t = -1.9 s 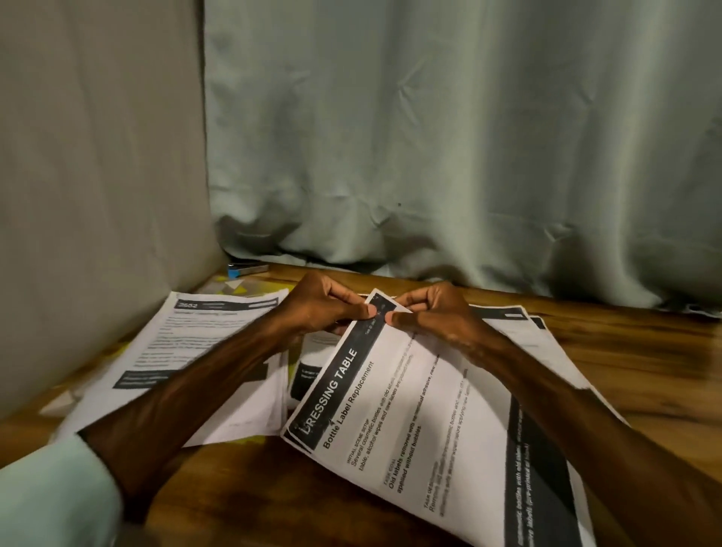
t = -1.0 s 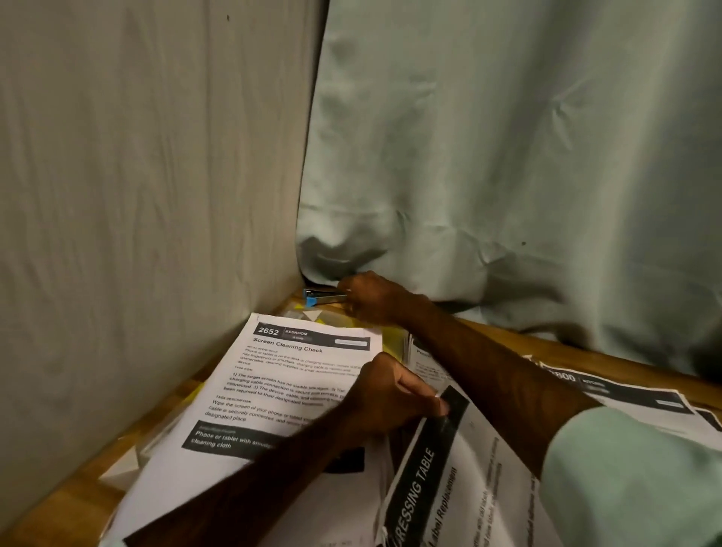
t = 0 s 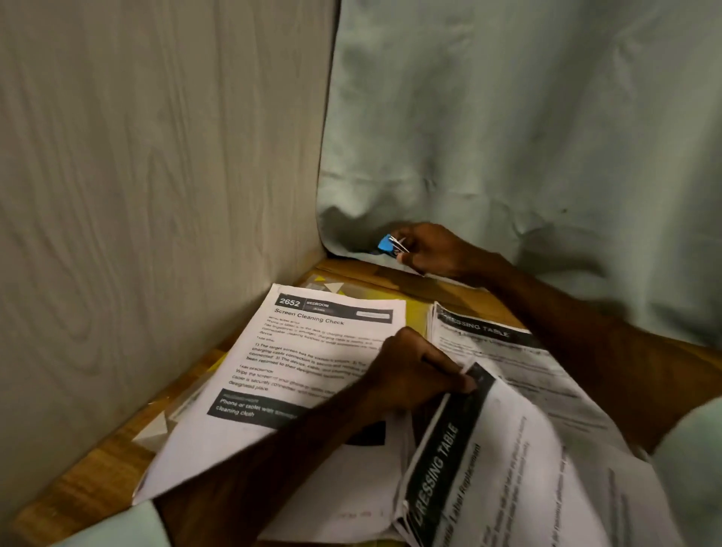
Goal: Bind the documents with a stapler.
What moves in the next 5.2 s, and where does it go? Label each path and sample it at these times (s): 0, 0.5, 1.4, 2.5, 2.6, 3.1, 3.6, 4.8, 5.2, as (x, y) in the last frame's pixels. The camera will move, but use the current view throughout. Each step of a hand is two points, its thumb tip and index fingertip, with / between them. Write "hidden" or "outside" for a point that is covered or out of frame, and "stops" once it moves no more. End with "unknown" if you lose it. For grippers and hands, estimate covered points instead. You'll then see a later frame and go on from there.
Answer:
blue and metal stapler: (395, 246) (713, 406) outside outside outside outside outside outside outside
"Bottle Label Replacement" paper stack: (530, 485) outside outside outside outside outside outside stops
left hand: (467, 383)/(459, 373) (513, 368)/(500, 359) (592, 407)/(590, 403) (604, 402)/(601, 388) (604, 402)/(596, 391) (603, 400)/(591, 387) (603, 400)/(596, 389) stops
right hand: (402, 260)/(394, 249) (637, 367)/(613, 365) (635, 437)/(622, 367) (647, 431)/(621, 382) (643, 425)/(618, 377) (645, 429)/(617, 386) (643, 427)/(619, 393) stops

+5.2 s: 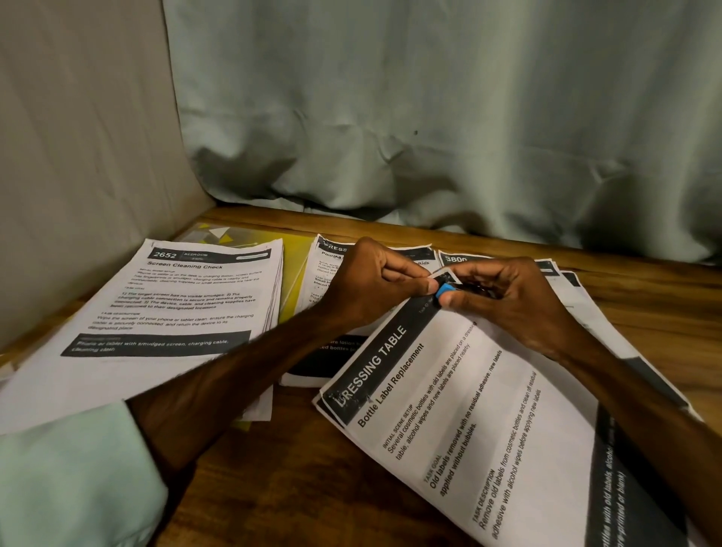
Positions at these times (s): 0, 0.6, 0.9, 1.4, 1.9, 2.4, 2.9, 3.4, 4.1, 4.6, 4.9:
blue and metal stapler: (463, 289) (462, 291) (468, 286) (462, 284) (494, 273) (492, 267) (531, 277) (509, 293) hidden hidden hidden
"Bottle Label Replacement" paper stack: (499, 417) (502, 419) (503, 416) (495, 411) (494, 411) (500, 410) (511, 424) (517, 433) (511, 390) (622, 341) outside
left hand: (427, 283)/(427, 277) (427, 278)/(429, 276) (433, 293)/(430, 301) (428, 303)/(421, 306) (427, 303)/(421, 302) (429, 306)/(423, 302) (431, 309)/(428, 308) (433, 309)/(430, 313) (419, 274)/(420, 269) (473, 268)/(476, 262) (577, 250)/(586, 244)
right hand: (447, 300)/(436, 277) (448, 301)/(439, 276) (453, 297)/(446, 274) (450, 293)/(448, 278) (489, 251)/(469, 258) (454, 281)/(459, 254) (523, 222)/(484, 250) (485, 299)/(489, 300) (512, 321)/(490, 310) (640, 279)/(623, 266) outside

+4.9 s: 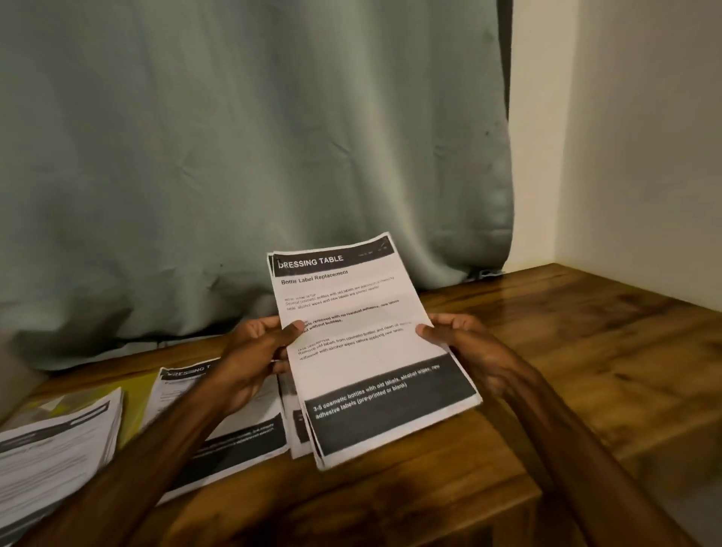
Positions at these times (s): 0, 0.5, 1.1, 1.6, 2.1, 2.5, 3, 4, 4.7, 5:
blue and metal stapler: hidden hidden (313, 380) (313, 380) (313, 380) (313, 380) (316, 377) (409, 348) hidden hidden
"Bottle Label Replacement" paper stack: (363, 344) (434, 333) (469, 348) (484, 348) (492, 344) (492, 344) (499, 346) stops
"3800 Kitchen" paper stack: (294, 417) (294, 417) (294, 417) (294, 417) (294, 417) (294, 417) (294, 417) (294, 417) (294, 417) (327, 386)
left hand: (303, 327)/(311, 321) (392, 341)/(392, 337) (367, 391)/(366, 385) (369, 391)/(370, 384) (370, 389)/(370, 381) (369, 390)/(371, 382) (283, 370)/(293, 363) (301, 381)/(296, 374) stops
right hand: (417, 332)/(409, 324) (491, 327)/(484, 313) (510, 349)/(521, 332) (536, 340)/(543, 331) (445, 364)/(469, 338) (434, 361)/(451, 341) (302, 389)/(310, 366) (407, 356)/(417, 346) (374, 364)/(396, 350) (359, 369)/(385, 345)

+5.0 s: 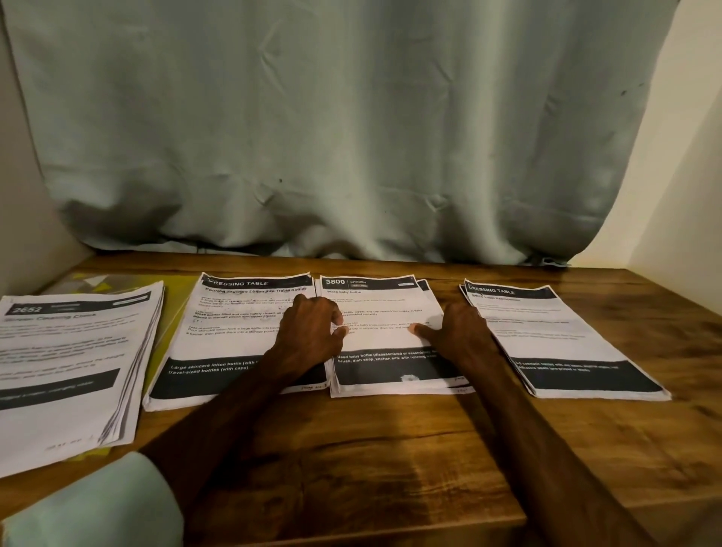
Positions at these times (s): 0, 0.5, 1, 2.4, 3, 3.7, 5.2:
"3800 Kitchen" paper stack: (386, 335) (391, 328) (370, 259) (404, 261) (404, 260) (407, 263) (409, 268)
left hand: (346, 324)/(339, 317) (349, 327)/(340, 319) (334, 254)/(337, 252) (365, 250)/(368, 248) (363, 249)/(366, 248) (367, 262)/(366, 261) (362, 118)/(364, 160)
right hand: (407, 326)/(437, 309) (422, 318)/(430, 305) (426, 278)/(426, 265) (442, 269)/(450, 253) (443, 268)/(454, 255) (444, 264)/(453, 252) (485, 167)/(490, 138)

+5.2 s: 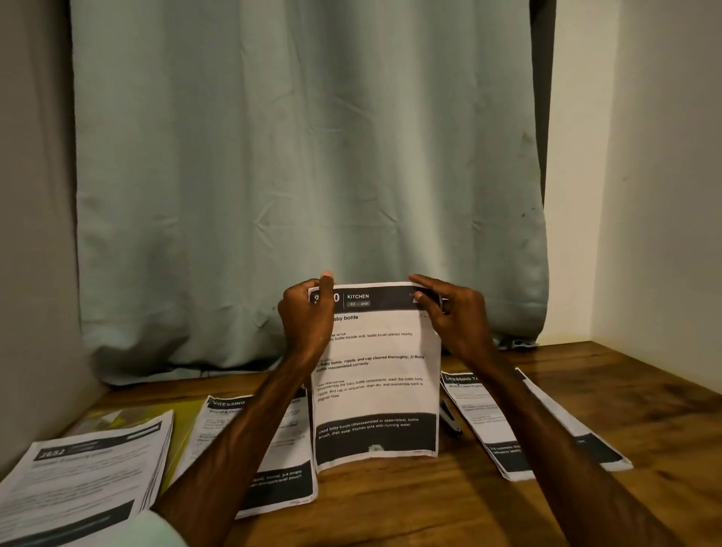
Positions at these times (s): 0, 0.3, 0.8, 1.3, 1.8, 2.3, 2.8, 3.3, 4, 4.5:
"3800 Kitchen" paper stack: (375, 374) (376, 374) (370, 372) (360, 378) (386, 399) (402, 400) (407, 427) (395, 445) (382, 508) (382, 516)
left hand: (325, 273)/(331, 298) (347, 292)/(340, 291) (311, 288)/(302, 303) (286, 329)/(279, 341) (325, 383)/(324, 370) (341, 394)/(338, 392) (353, 438)/(342, 436) (333, 430)/(324, 419) (327, 472)/(309, 454) (332, 409)/(332, 399)
right hand: (417, 293)/(417, 272) (418, 293)/(421, 267) (422, 383)/(426, 371) (407, 396)/(413, 383) (446, 381)/(460, 366) (461, 392)/(483, 380) (462, 431)/(483, 414) (456, 425)/(472, 403) (334, 427)/(328, 413) (340, 427)/(336, 420)

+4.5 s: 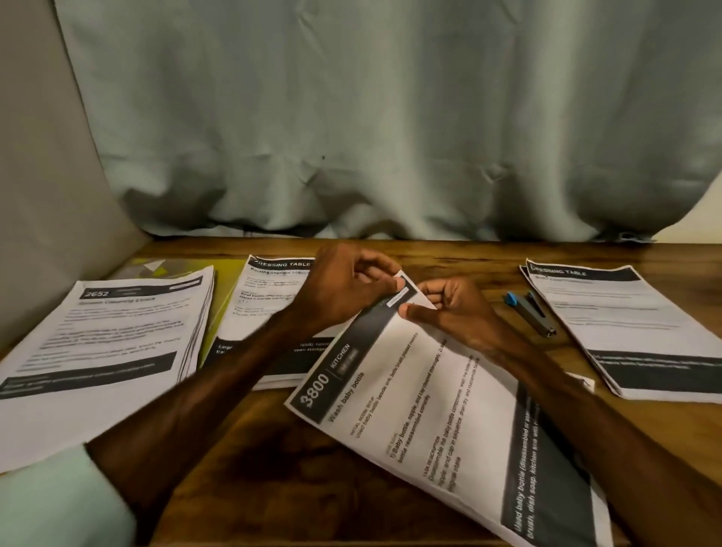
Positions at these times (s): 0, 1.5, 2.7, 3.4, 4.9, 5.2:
left hand: (398, 286)/(397, 274) (391, 290)/(385, 293) (389, 288)/(380, 282) (388, 291)/(386, 286) (396, 288)/(387, 277) (396, 284)/(386, 283)
right hand: (405, 309)/(400, 300) (399, 301)/(391, 299) (399, 301)/(391, 300) (400, 298)/(396, 295) (404, 293)/(400, 293) (404, 293)/(401, 292)

